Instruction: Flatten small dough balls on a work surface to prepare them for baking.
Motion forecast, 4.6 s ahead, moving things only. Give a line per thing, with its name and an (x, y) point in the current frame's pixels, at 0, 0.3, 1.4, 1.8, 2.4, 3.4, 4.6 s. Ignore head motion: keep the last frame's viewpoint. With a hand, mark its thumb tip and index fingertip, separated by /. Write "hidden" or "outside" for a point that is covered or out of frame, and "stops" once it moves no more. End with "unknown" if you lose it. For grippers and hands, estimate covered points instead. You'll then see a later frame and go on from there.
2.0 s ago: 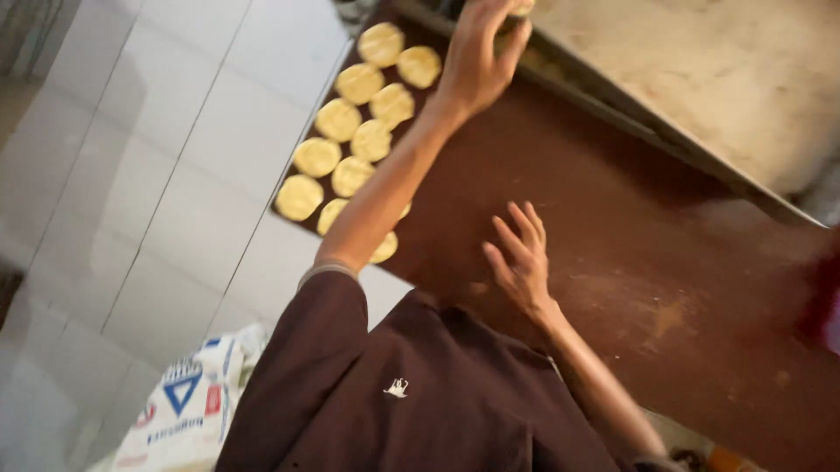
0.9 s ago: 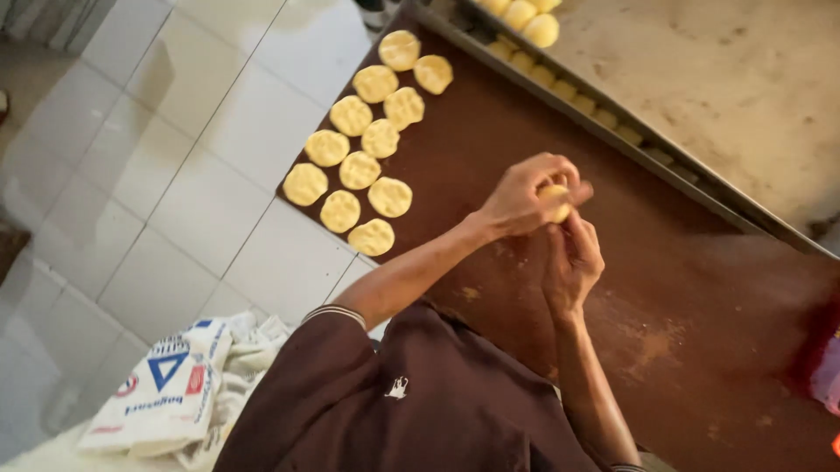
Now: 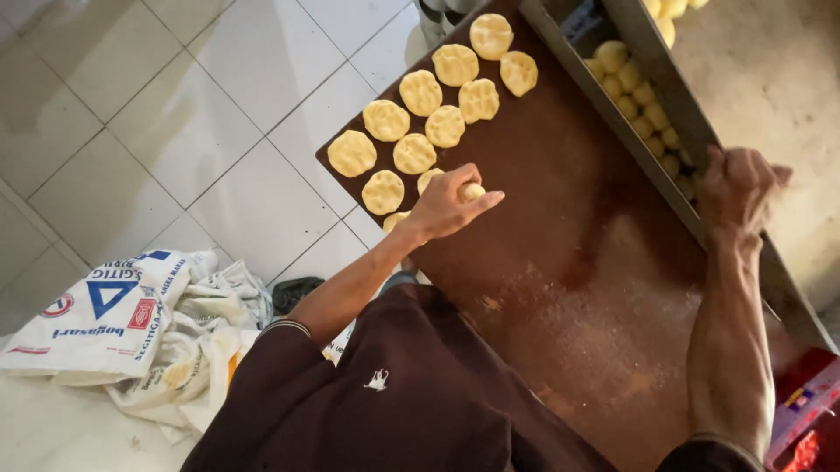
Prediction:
yellow dough piece: (471, 193) (478, 192) (472, 136) stops
yellow dough piece: hidden hidden hidden hidden hidden (514, 121) (504, 93)
left hand: (497, 199)/(474, 199) (504, 191)/(482, 202) (501, 156)/(473, 132) unknown
right hand: (720, 144)/(718, 177) (679, 136)/(686, 162) (477, 200)/(475, 179) (585, 293)/(599, 278) (611, 292)/(624, 280) (485, 160)/(495, 125) (599, 258)/(629, 238)

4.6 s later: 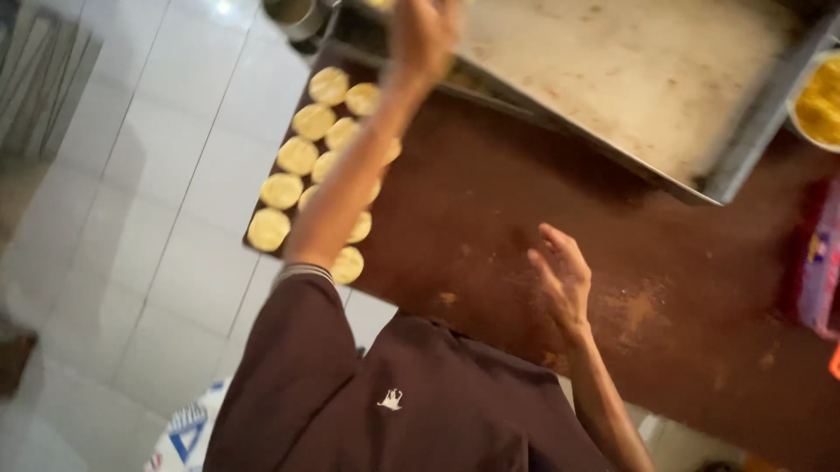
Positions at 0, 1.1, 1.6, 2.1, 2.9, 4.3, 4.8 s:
yellow dough piece: hidden hidden hidden hidden (338, 327) (403, 323) (403, 323)
left hand: (463, 22)/(459, 8) (413, 156)/(385, 104) unknown
right hand: (528, 255)/(543, 226) (403, 165)/(412, 138) (499, 270)/(502, 249) (546, 255)/(547, 236) (400, 290)/(391, 278) (533, 298)/(542, 287) (537, 309)/(544, 298)

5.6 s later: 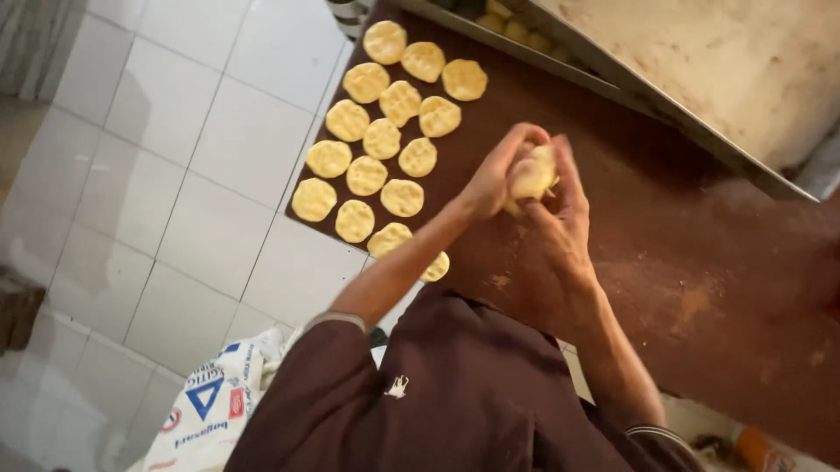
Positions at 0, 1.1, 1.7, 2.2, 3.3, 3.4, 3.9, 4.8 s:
yellow dough piece: (529, 180) (456, 220) (411, 198) (418, 200) stops
yellow dough piece: hidden (518, 142) (518, 142) (548, 148) (499, 195) (492, 204) (420, 186) (429, 159)
left hand: (547, 162)/(548, 133) (447, 191)/(460, 215) (429, 248)/(396, 196) (543, 160)/(537, 121) (504, 181)/(501, 177) (503, 179)/(499, 186) (412, 193)/(402, 150) (540, 194)/(536, 180)
right hand: (524, 199)/(566, 145) (445, 241)/(454, 210) (410, 246)/(403, 220) (523, 236)/(537, 210) (494, 217)/(505, 197) (491, 221)/(497, 204) (437, 209)/(431, 186) (543, 246)/(559, 226)

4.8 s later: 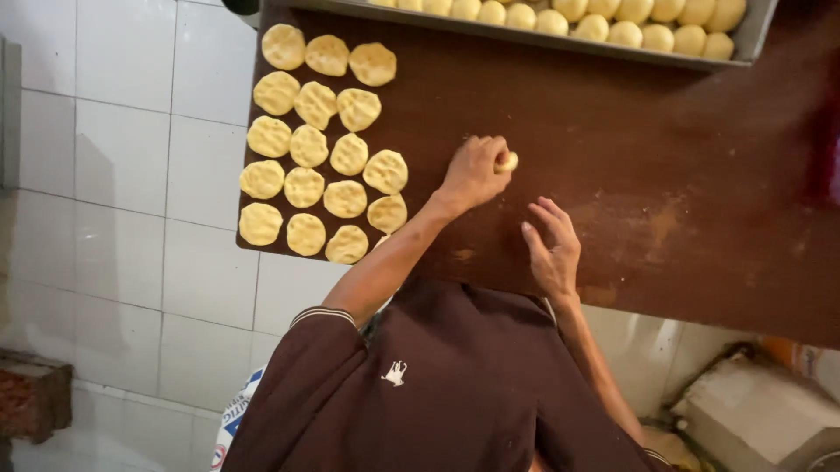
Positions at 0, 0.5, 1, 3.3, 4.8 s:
yellow dough piece: (507, 161) (513, 190) (459, 189) (397, 116) (397, 116)
yellow dough piece: hidden hidden hidden (434, 7) (449, 80)
left hand: (508, 177)/(501, 164) (509, 181)/(510, 171) (446, 157)/(447, 182) outside (466, 87)/(438, 39)
right hand: (522, 228)/(532, 205) (510, 208)/(532, 173) (447, 208)/(452, 173) (544, 212)/(552, 193) (444, 133)/(451, 80)

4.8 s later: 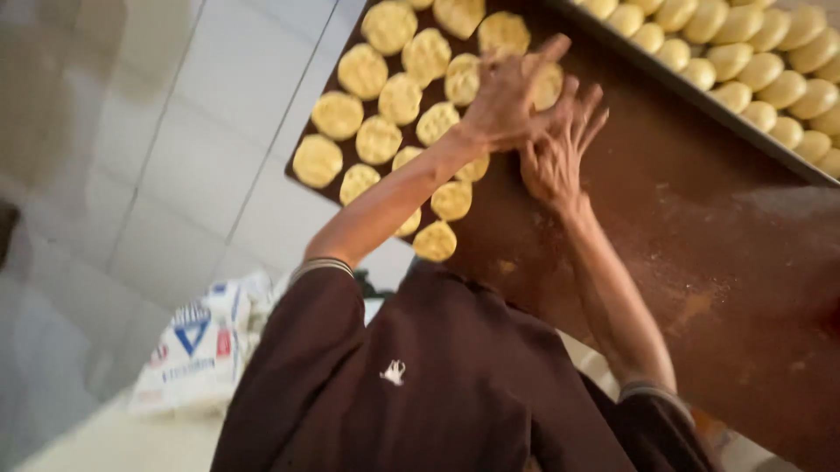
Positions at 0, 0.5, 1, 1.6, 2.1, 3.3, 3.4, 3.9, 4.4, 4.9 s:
yellow dough piece: (542, 83) (490, 61) stops
yellow dough piece: hidden outside outside (467, 220) (437, 278) (429, 232) stops
yellow dough piece: hidden hidden hidden hidden hidden outside outside outside (506, 201) (452, 233)
left hand: (573, 99)/(566, 40) outside (536, 15)/(541, 1) (483, 209)/(476, 212) (424, 242)/(433, 256) outside outside outside (523, 205)/(509, 207) (450, 199)/(453, 228)
right hand: (529, 136)/(560, 87) (588, 238)/(601, 224) (591, 229)/(598, 215) (474, 255)/(471, 236) (439, 285)/(436, 267) (548, 212)/(563, 189) (565, 217)/(582, 194) (560, 223)/(570, 204) (507, 226)/(501, 206) (449, 248)/(450, 227)

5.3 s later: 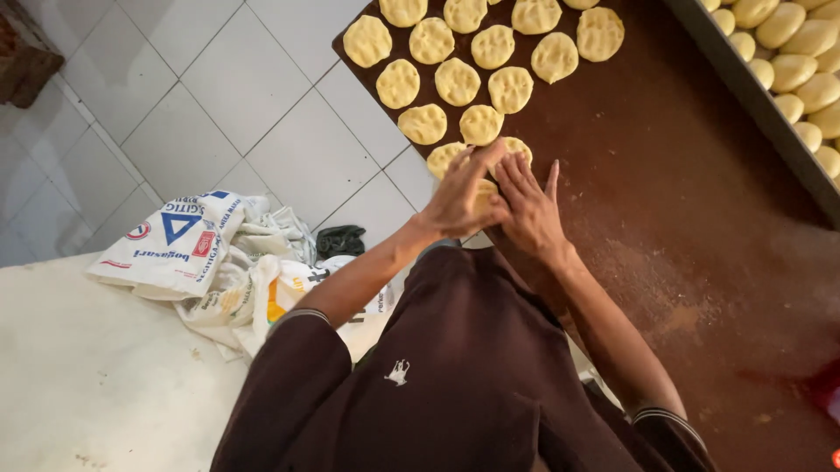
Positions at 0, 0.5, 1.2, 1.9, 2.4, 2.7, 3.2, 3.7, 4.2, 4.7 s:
yellow dough piece: hidden hidden outside (568, 142) (551, 168) (551, 132) (541, 110) stops
yellow dough piece: hidden hidden hidden hidden hidden hidden hidden outside outside (573, 150)
left hand: (516, 217)/(504, 142) (608, 35)/outside outside (609, 142)/(596, 123) (569, 139)/(547, 159) (545, 120)/(550, 87) (576, 79)/(576, 21) outside (681, 5)/outside (597, 126)/(572, 135)
right hand: (489, 194)/(495, 164) (587, 212)/(591, 188) (626, 227)/(639, 215) (555, 164)/(566, 156) (535, 180)/(555, 156) (540, 162)/(551, 135) (547, 162)/(554, 137) (633, 215)/(649, 202) (624, 199)/(659, 180) (553, 158)/(586, 136)

